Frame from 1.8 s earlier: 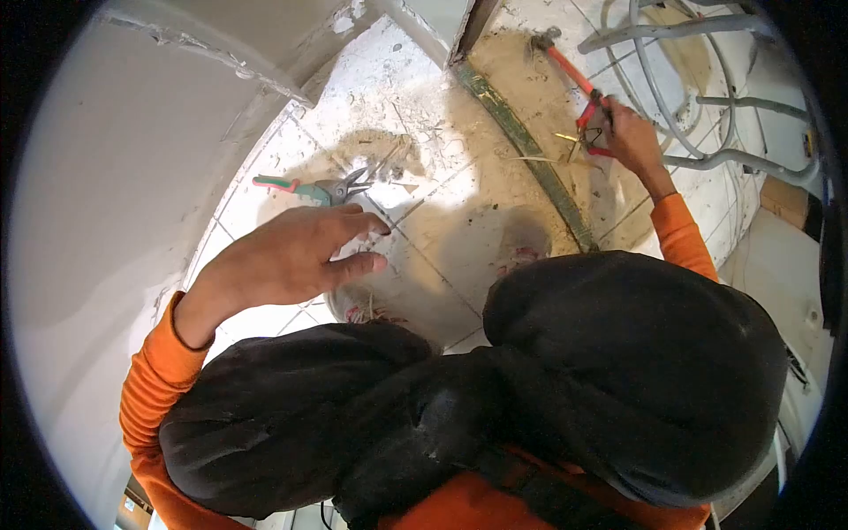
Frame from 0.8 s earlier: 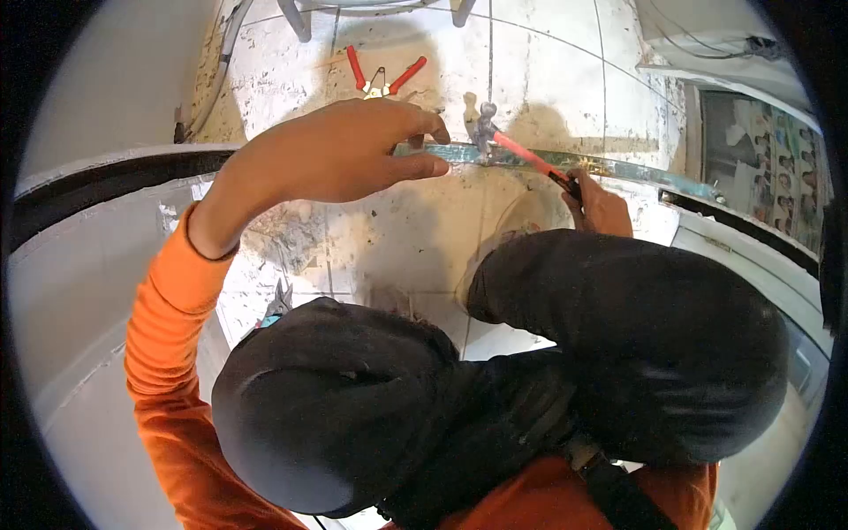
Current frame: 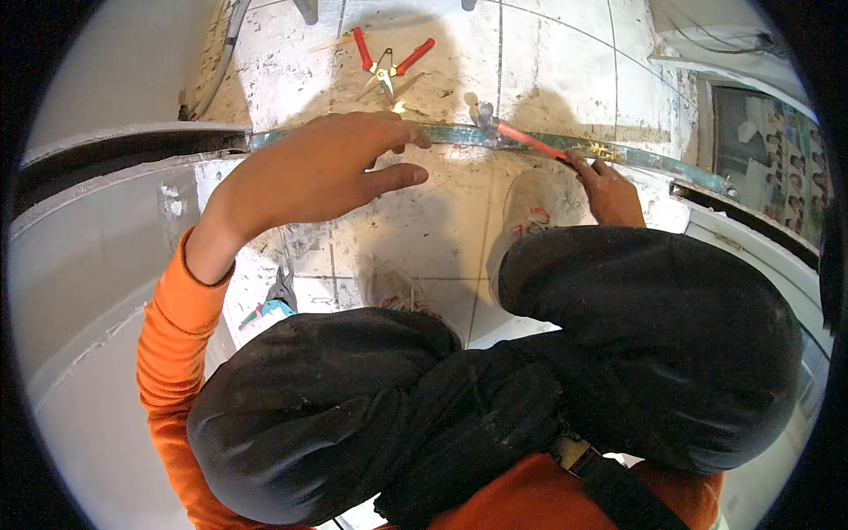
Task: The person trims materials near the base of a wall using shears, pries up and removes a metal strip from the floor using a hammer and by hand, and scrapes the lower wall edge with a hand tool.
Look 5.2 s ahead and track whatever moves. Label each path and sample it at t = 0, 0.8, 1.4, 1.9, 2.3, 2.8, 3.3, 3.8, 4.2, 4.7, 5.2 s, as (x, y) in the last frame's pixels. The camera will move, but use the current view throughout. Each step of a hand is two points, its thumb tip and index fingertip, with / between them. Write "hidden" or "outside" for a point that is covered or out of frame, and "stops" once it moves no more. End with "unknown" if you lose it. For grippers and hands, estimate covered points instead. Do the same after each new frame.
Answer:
claw hammer with red and black handle: (541, 146) (581, 128) (545, 190) (552, 124) (586, 109) (619, 88) (552, 157) (560, 144) (546, 153) (505, 109) (466, 98)
left hand: (415, 178)/(411, 145) (405, 187)/(407, 150) (405, 197)/(412, 152) (405, 202)/(406, 160) (406, 204)/(407, 163) (408, 200)/(407, 161) (428, 213)/(427, 176) (425, 212)/(424, 169) (423, 212)/(422, 172) (423, 219)/(425, 182) (389, 234)/(387, 201)
right hand: (590, 183)/(574, 152) (588, 180)/(578, 186) (574, 189)/(578, 182) (585, 158)/(587, 152) (606, 142)/(607, 146) (626, 113)/(622, 137) (582, 175)/(586, 179) (585, 173)/(584, 181) (578, 178)/(580, 180) (526, 153)/(543, 142) (492, 139)/(501, 124)

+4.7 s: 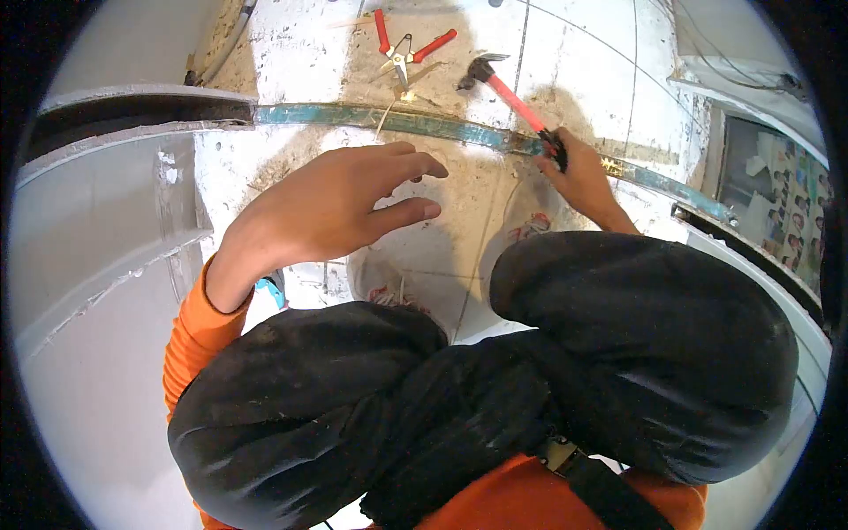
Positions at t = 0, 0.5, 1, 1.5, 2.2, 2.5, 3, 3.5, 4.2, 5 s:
claw hammer with red and black handle: (522, 110) (483, 94) (469, 106) (526, 107) (536, 157) (540, 146) (538, 136) hidden (511, 198) (537, 103)
long green rusty metal strip: (496, 138) (496, 138) (496, 138) (496, 138) (496, 138) (496, 138) (510, 125) (499, 111) outside hidden
left hand: (430, 213)/(435, 174) (393, 225)/(393, 189) (358, 229)/(361, 194) (367, 227)/(366, 194) (365, 233)/(363, 198) (367, 232)/(364, 194) (404, 143)/(403, 102) (375, 118)/(381, 81) (204, 93)/(145, 104) (163, 92)/(89, 163)
right hand: (537, 157)/(555, 148) (503, 139)/(514, 125) (503, 156)/(515, 144) (561, 149)/(560, 122) (561, 203)/(557, 170) (604, 191)/(583, 150) (663, 211)/(620, 145) unknown

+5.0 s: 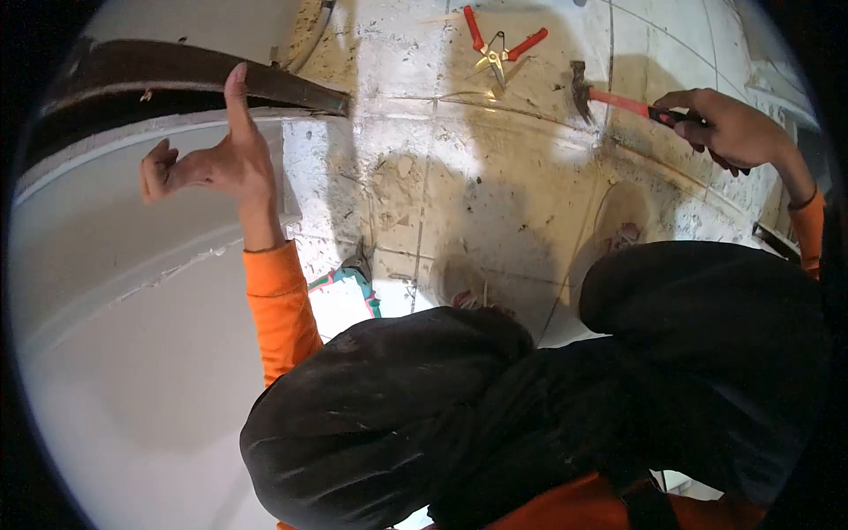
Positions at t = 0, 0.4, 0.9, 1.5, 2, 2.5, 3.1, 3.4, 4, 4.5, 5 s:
claw hammer with red and black handle: (636, 107) (642, 104) (625, 170) (555, 222) (550, 230) (553, 226) (551, 214) (547, 209) (557, 197) (553, 186) (557, 164)
long green rusty metal strip: (113, 69) (113, 69) (581, 78) (563, 151) (536, 153) (542, 149) outside (497, 14) outside outside (534, 11)
left hand: (252, 76)/(169, 140) (292, 74)/(177, 103) (559, 158)/(516, 57) (498, 151)/(482, 110) (479, 150)/(486, 119) (489, 128)/(484, 106) (374, 65)/(362, 38) (423, 81)/(406, 44) (403, 23)/(394, 4) (486, 51)/(473, 28) (497, 53)/(482, 38)
right hand: (685, 128)/(670, 106) (680, 121)/(673, 106) (673, 185)/(655, 171) (602, 252)/(591, 226) (604, 255)/(591, 226) (609, 250)/(610, 237) (609, 243)/(594, 214) (605, 238)/(586, 209) (613, 229)/(599, 205) (614, 216)/(602, 194) (621, 193)/(601, 167)

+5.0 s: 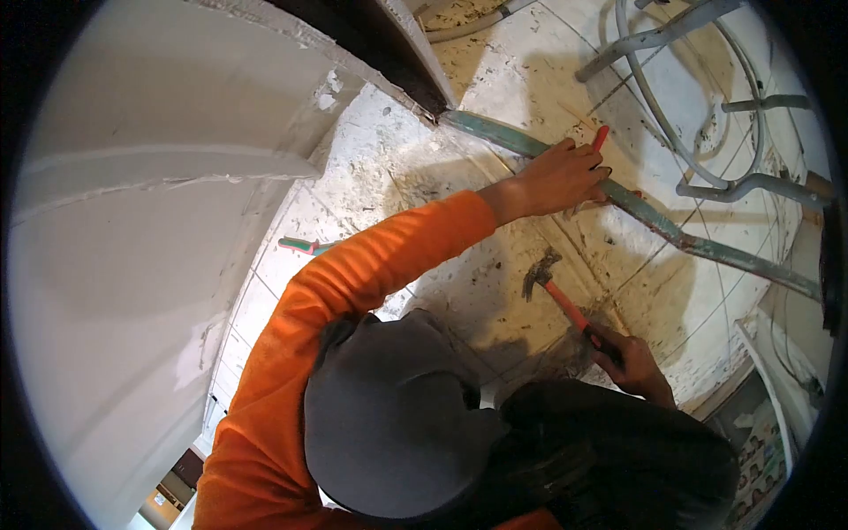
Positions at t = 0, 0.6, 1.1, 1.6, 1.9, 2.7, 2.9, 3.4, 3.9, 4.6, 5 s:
long green rusty metal strip: (665, 228) (649, 246) (646, 256) (669, 203) (642, 214) (586, 292) (570, 303) (536, 336) (649, 267) (677, 230) (655, 228)
left hand: (602, 200)/(601, 175) (589, 215)/(594, 190) (575, 234)/(600, 189) (385, 276)/(382, 249) (390, 294)/(386, 272) (420, 293)/(422, 274) (434, 290)/(436, 269) (427, 294)/(433, 269) (365, 308)/(372, 276) (359, 283)/(366, 247) (400, 262)/(412, 234)
right hand: (596, 359)/(595, 329) (599, 344)/(599, 314) (630, 265)/(649, 237) (658, 208)/(671, 188) (639, 227)/(656, 211) (566, 311)/(596, 290) (551, 322)/(582, 295) (519, 340)/(544, 314) (655, 302)/(668, 274) (684, 253)/(690, 217) (658, 246)/(665, 222)

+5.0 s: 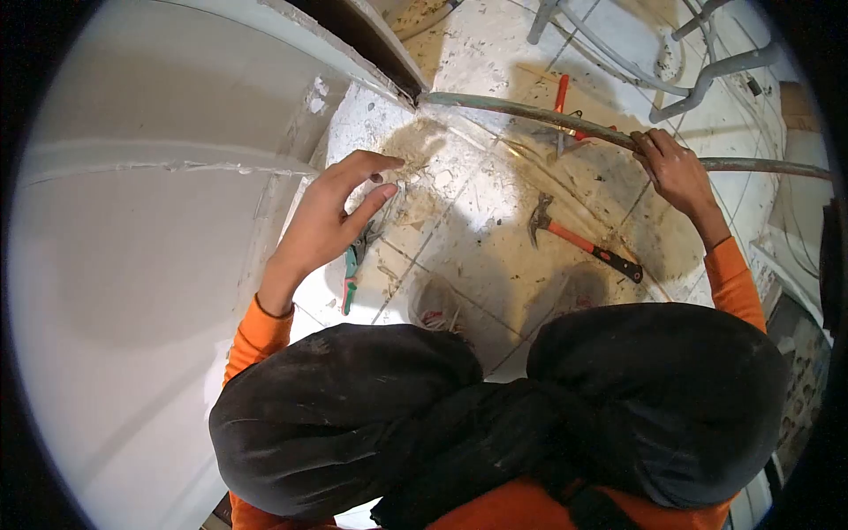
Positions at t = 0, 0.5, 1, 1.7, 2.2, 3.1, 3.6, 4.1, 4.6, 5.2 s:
long green rusty metal strip: (631, 143) (621, 141) (608, 190) (615, 188) (567, 239) (584, 247) (560, 222) (576, 205) (592, 202) (597, 215)
left hand: (393, 191)/(400, 168) (419, 195)/(421, 175) (410, 211)/(414, 190) (424, 224)/(429, 201) (447, 217)/(453, 197) (398, 211)/(403, 191) (425, 211)/(428, 192) (421, 223)/(425, 202) (413, 232)/(416, 210) (413, 242)/(419, 219)
right hand: (639, 158)/(638, 136) (624, 148)/(628, 136) (613, 194)/(621, 195) (618, 186)/(626, 194) (574, 246)/(579, 239) (582, 224)/(579, 242) (557, 248)/(569, 203) (565, 230)/(590, 186) (593, 215)/(594, 185) (602, 225)/(619, 209)

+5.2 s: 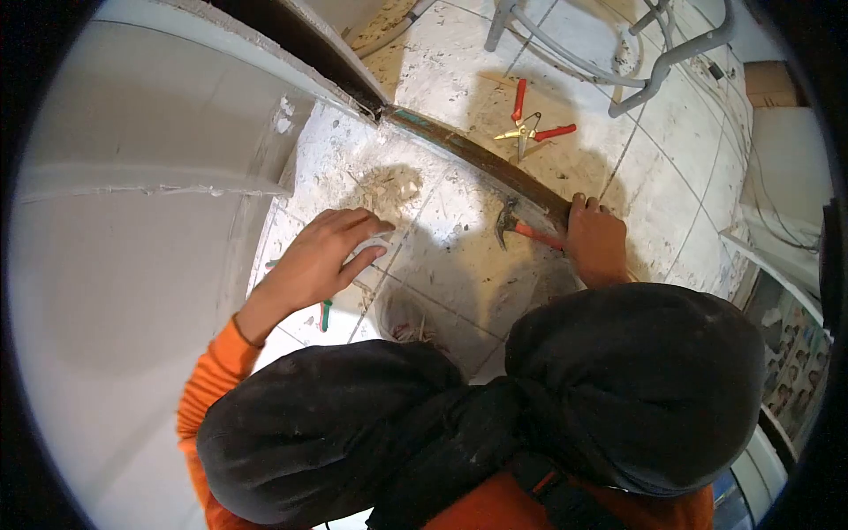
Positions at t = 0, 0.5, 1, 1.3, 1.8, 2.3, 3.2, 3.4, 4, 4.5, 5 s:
long green rusty metal strip: (562, 212) (570, 195) (568, 207) (535, 234) (540, 213) (549, 210) (561, 199) (565, 193) (557, 261) (607, 270) (671, 275)
left hand: (380, 252)/(385, 229) (526, 187)/(542, 158) (526, 191)/(523, 183) (506, 237)/(498, 219) (516, 223)/(513, 207) (520, 204)/(530, 186) (528, 195)/(533, 177) (533, 189)/(534, 171) (526, 276)/(515, 254) (528, 176)/(546, 133) (423, 244)/(432, 206)
right hand: (567, 221)/(583, 203) (576, 208)/(589, 200) (570, 237)/(576, 220) (537, 268)/(540, 259) (544, 231)/(552, 195) (549, 239)/(544, 183) (586, 221)/(580, 192) (583, 207)/(582, 189) (557, 289)/(565, 291) (582, 290)/(589, 278) (586, 298)/(596, 284)

